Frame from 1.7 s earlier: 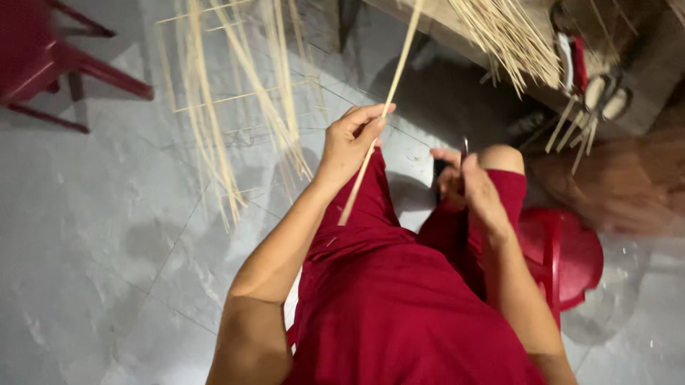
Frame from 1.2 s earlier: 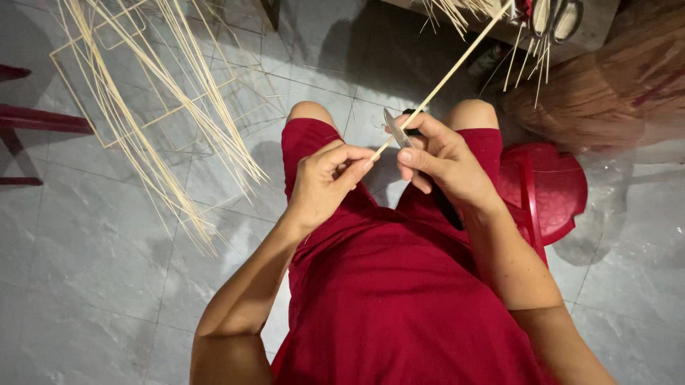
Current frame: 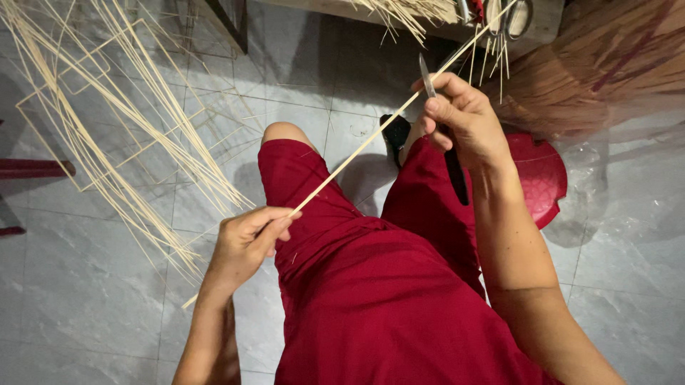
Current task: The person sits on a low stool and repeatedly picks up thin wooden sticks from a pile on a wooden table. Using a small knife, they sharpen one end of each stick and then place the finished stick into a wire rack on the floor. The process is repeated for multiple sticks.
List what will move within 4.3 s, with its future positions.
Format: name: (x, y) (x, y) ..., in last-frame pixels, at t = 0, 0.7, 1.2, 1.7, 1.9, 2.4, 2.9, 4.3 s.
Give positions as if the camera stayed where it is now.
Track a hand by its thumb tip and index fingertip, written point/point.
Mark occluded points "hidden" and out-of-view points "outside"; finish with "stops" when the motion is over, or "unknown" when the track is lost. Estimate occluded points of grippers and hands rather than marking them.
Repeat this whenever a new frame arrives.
black-handled knife: (443, 130) (456, 117) (434, 150) (475, 103) (472, 105) (467, 118) (492, 99) (483, 88)
thin bamboo stick: (348, 160) (329, 169) (297, 119) (332, 171) (324, 163) (326, 165) (322, 171) (320, 205)
left hand: (286, 218)/(296, 211) (270, 225)/(276, 218) (263, 203)/(273, 195) (275, 230)/(284, 223) (268, 232)/(277, 226) (262, 236)/(270, 228) (257, 243)/(264, 233) (258, 240)/(267, 231)
right hand: (427, 98)/(421, 88) (442, 80)/(435, 71) (416, 104)/(404, 83) (471, 63)/(466, 16) (462, 70)/(453, 25) (458, 80)/(443, 40) (491, 48)/(486, 13) (502, 24)/outside

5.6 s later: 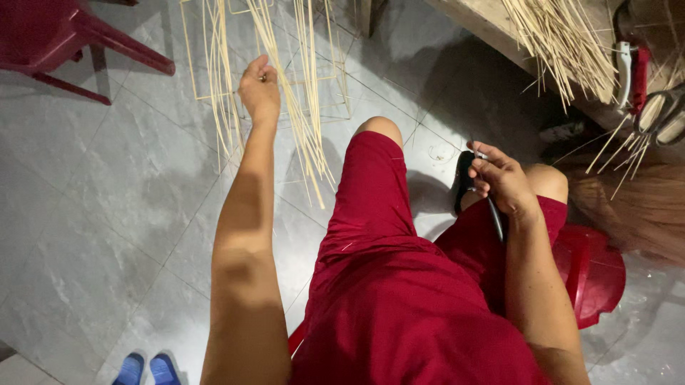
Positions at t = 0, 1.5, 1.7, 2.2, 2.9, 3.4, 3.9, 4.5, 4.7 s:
black-handled knife: (490, 198) (477, 173) (479, 169) (486, 195) (532, 242) (538, 191) (560, 42) (516, 131) (517, 152)
thin bamboo stick: hidden hidden outside (445, 39) (486, 152) (413, 83) (448, 31) (421, 61) (434, 78)
left hand: (270, 71)/(263, 59) outside/(466, 0) outside (447, 130)/(449, 123) (401, 228)/(410, 221) (388, 190)/(395, 181) (440, 139)/(443, 127) (435, 130)/(436, 120) (454, 141)/(460, 138)
right hand: (476, 162)/(471, 146) (466, 142)/(456, 135) (471, 139)/(461, 132) (484, 150)/(472, 143) (536, 208)/(532, 171) (553, 148)/(546, 135) (554, 36)/(564, 21) (516, 106)/(515, 85) (487, 197)/(495, 163)

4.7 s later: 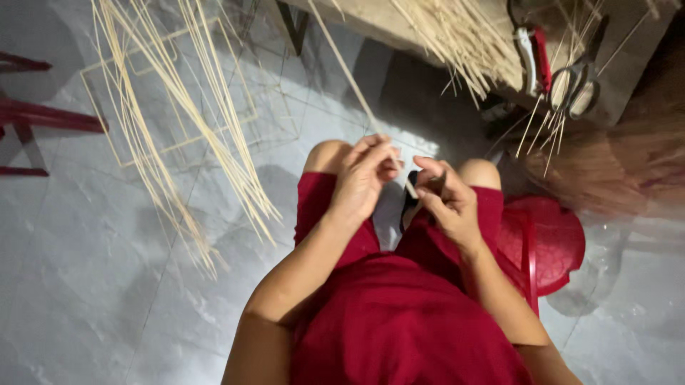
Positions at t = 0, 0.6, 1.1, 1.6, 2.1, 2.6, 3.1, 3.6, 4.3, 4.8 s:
black-handled knife: (439, 140) (455, 203) (451, 170) (444, 141) (461, 135) (450, 138) (469, 156) (461, 212) (455, 278) (448, 275)
thin bamboo stick: (353, 86) hidden hidden (343, 143) (343, 143) (339, 150) (403, 88) (428, 182) (423, 208) (423, 208)
left hand: (380, 144)/(385, 139) (368, 171)/(373, 164) (379, 125)/(379, 120) (363, 175)/(361, 179) (358, 181)/(355, 181) (366, 161)/(360, 158) (398, 121)/(401, 117) (413, 198)/(417, 176) (436, 231)/(436, 222) (432, 234)/(433, 225)
right hand: (420, 190)/(417, 158) (449, 177)/(436, 178) (443, 139)/(425, 142) (447, 111)/(436, 112) (452, 124)/(438, 129) (449, 117)/(432, 125) (478, 130)/(454, 126) (436, 197)/(424, 194) (459, 267)/(446, 212) (454, 265)/(443, 223)

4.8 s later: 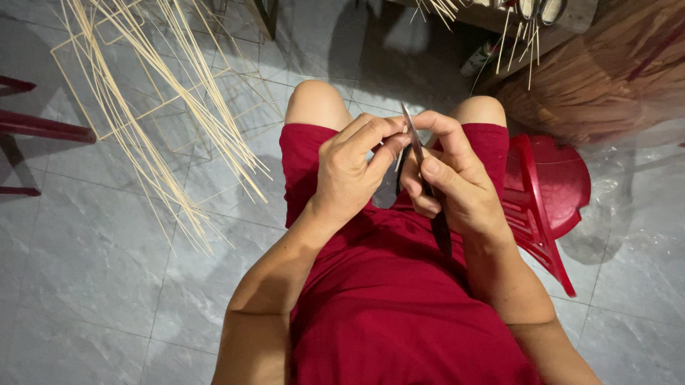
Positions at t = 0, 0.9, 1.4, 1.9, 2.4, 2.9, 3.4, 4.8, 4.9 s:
black-handled knife: (426, 176) (427, 175) (421, 181) (418, 188) (420, 179) (420, 167) (419, 143) outside outside
thin bamboo stick: (402, 137) (407, 134) (399, 127) (382, 117) (247, 87) (393, 100) (385, 65) (392, 7) (394, 7)
left hand: (405, 137)/(403, 123) (398, 139)/(404, 123) (389, 136)/(382, 101) (372, 119)/(370, 112) (106, 177)/(130, 167) (397, 220)/(412, 211) (386, 137)/(392, 113) (384, 69)/(396, 68) (387, 70)/(399, 69)
right hand: (430, 160)/(414, 121) (432, 157)/(421, 120) (416, 151)/(404, 123) (397, 146)/(388, 123) (408, 137)/(401, 133) (396, 153)/(387, 166) (400, 123)/(389, 126) (539, 28)/(559, 17) (525, 40)/(547, 23)

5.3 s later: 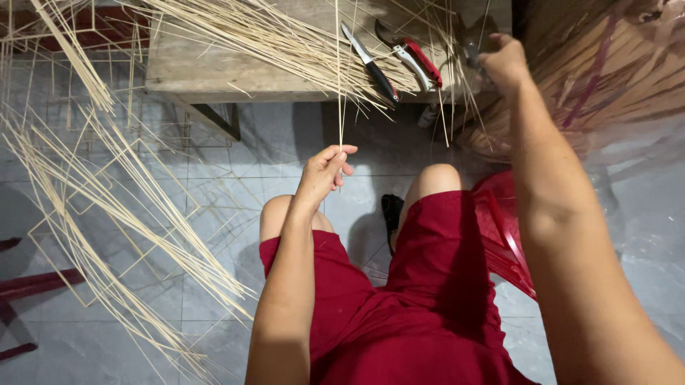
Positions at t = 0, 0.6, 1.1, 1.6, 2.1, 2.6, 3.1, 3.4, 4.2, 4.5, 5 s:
dark metal scissors: (473, 48) (492, 45) (483, 40) (502, 26) (480, 35) (372, 107) (400, 85) (490, 53) (486, 53) (470, 56) (477, 80)
thin bamboo stick: (339, 86) (357, 86) (371, 90) (380, 90) (366, 88) (354, 112) (332, 104) (316, 102) (302, 95) (270, 106) hidden
left hand: (344, 153)/(354, 149) (347, 163)/(357, 160) (348, 171)/(359, 170) (349, 175)/(360, 172) (349, 168)/(360, 165) (350, 163)/(360, 160) (339, 152)/(349, 147) (330, 150)/(338, 146) (323, 145)/(324, 135) (299, 147)/(299, 135) (89, 98)/(87, 94)
right hand: (480, 59)/(493, 35) (476, 51)/(471, 37) (461, 50)/(462, 45) (473, 18)/(470, 11) (449, 28)/(459, 12) (350, 126)/(359, 103) (385, 106)/(389, 92) (475, 62)/(484, 43) (488, 61)/(498, 47) (458, 75)/(468, 50) (320, 160)/(313, 154)

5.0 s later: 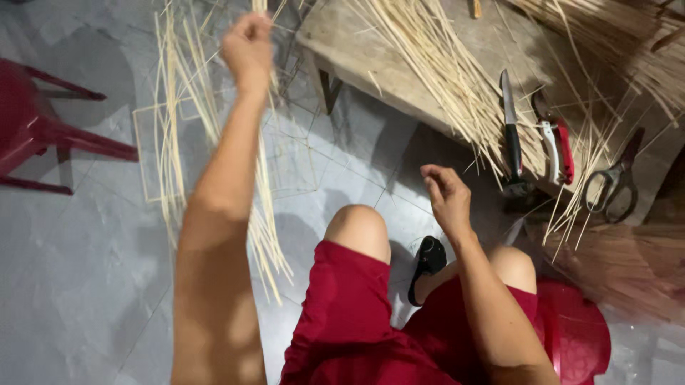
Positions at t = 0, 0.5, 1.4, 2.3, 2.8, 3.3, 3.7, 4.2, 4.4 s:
black-handled knife: (511, 124) (511, 124) (513, 131) (512, 104) (517, 103) (568, 115) (614, 153) (607, 212) (550, 220)
thin bamboo stick: hidden hidden hidden hidden hidden (487, 40) (500, 62) (462, 208) (447, 238)
left hand: (265, 14)/(266, 10) outside (464, 76)/(449, 76) (470, 44)/(453, 50) (459, 41)/(447, 47) outside (439, 45)/(443, 43) (444, 212)/(450, 212) (475, 253)/(484, 235)
right hand: (429, 178)/(426, 169) (412, 167)/(410, 161) (507, 157)/(525, 139) (515, 127)/(515, 111) (523, 126)/(521, 110) (554, 142)/(558, 120) (597, 150)/(604, 129) (565, 215)/(559, 209) (508, 244)/(509, 236)

